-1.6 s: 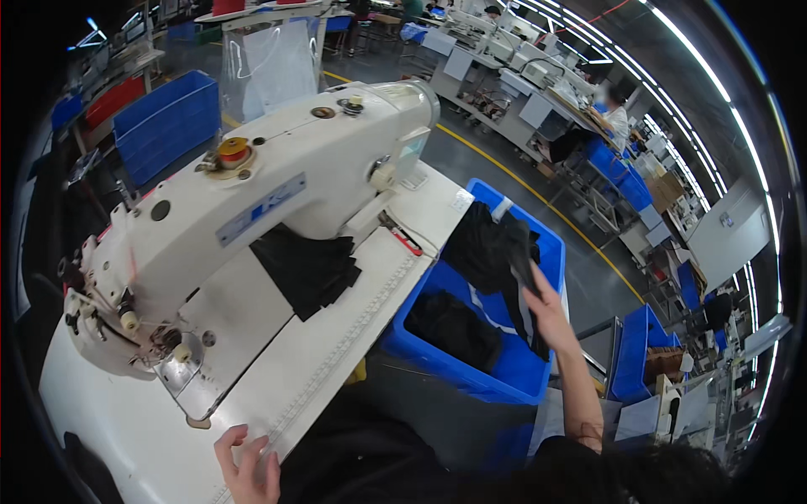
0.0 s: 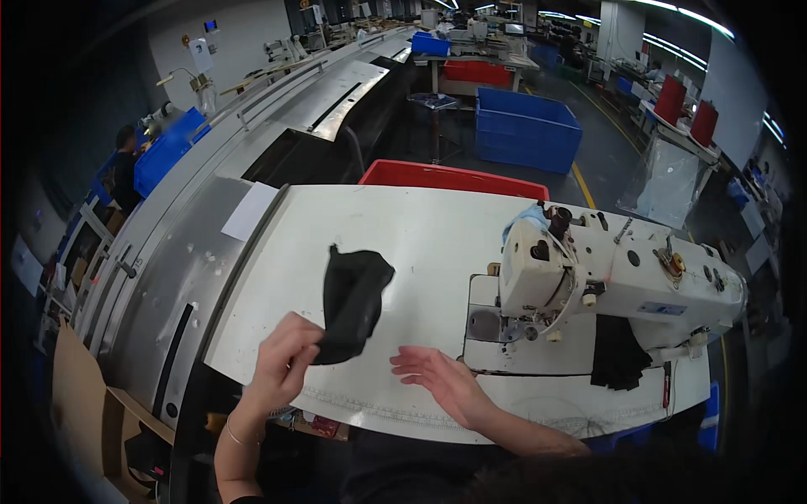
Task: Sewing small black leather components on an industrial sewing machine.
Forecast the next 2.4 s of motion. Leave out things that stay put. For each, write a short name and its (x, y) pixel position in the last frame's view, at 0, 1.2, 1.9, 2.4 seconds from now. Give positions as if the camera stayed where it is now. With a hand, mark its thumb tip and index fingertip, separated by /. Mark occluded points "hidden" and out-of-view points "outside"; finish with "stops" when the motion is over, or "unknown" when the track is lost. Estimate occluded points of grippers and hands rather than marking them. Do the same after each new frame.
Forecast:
black fabric pieces with grey strip: (352, 302) (342, 312) (386, 347) (383, 353)
left hand: (306, 335)/(308, 332) (317, 274)/(320, 273) (352, 305)/(366, 291) (333, 293)/(350, 291)
right hand: (435, 352)/(402, 355) (378, 361)/(353, 347) (421, 367)/(411, 336) (420, 380)/(414, 368)

